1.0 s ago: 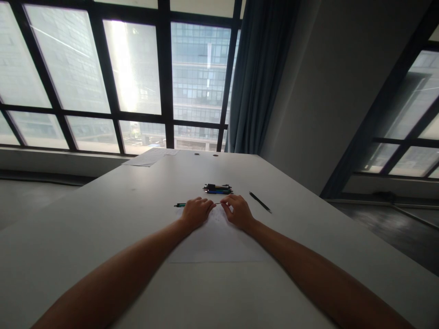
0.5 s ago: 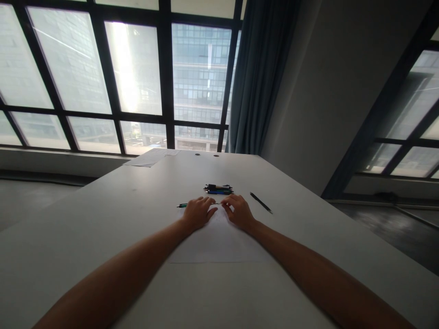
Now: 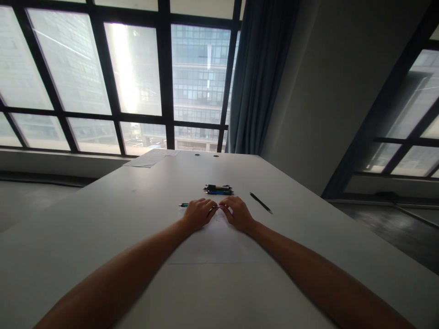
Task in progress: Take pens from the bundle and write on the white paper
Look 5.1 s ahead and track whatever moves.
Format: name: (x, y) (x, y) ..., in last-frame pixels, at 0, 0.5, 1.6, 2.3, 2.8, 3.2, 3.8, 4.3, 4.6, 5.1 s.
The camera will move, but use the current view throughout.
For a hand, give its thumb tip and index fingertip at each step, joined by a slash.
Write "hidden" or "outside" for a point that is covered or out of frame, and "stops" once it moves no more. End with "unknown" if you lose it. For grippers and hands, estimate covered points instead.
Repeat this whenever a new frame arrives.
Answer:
green and black pen: (198, 206) (197, 204) (199, 205) (196, 206) (195, 207) (195, 205) (188, 202) (193, 198) (196, 204) (198, 204)
thin pen refill: hidden hidden hidden (217, 205) (218, 207) (217, 204) (224, 199) stops
left hand: (217, 208)/(215, 208) (215, 207)/(215, 208) (216, 207)/(215, 208) (215, 209)/(214, 206) (214, 209)/(213, 210) (213, 206)/(212, 209) (204, 203)/(207, 195) (202, 208)/(213, 196) (201, 209)/(212, 203) (200, 205)/(207, 198)
right hand: (221, 205)/(219, 207) (224, 203)/(221, 205) (221, 207)/(218, 208) (233, 200)/(231, 202) (231, 200)/(230, 202) (225, 205)/(221, 201) (232, 202)/(230, 202) (231, 204)/(228, 204) (233, 201)/(228, 202) (229, 203)/(227, 201)

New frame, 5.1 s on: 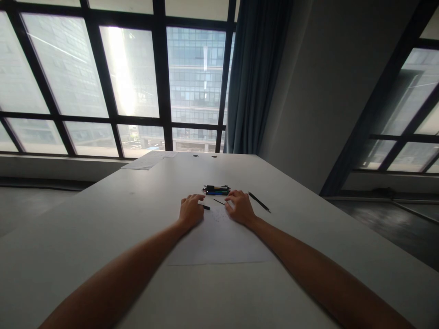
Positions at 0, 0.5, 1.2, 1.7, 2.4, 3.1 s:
left hand: (199, 206)/(205, 198) (205, 204)/(208, 203) (205, 202)/(207, 200) (203, 198)/(206, 195) (210, 212)/(212, 213) (208, 205)/(212, 204)
right hand: (228, 203)/(226, 202) (226, 206)/(225, 208) (228, 201)/(226, 203) (228, 197)/(226, 190) (234, 212)/(230, 214) (224, 201)/(219, 204)

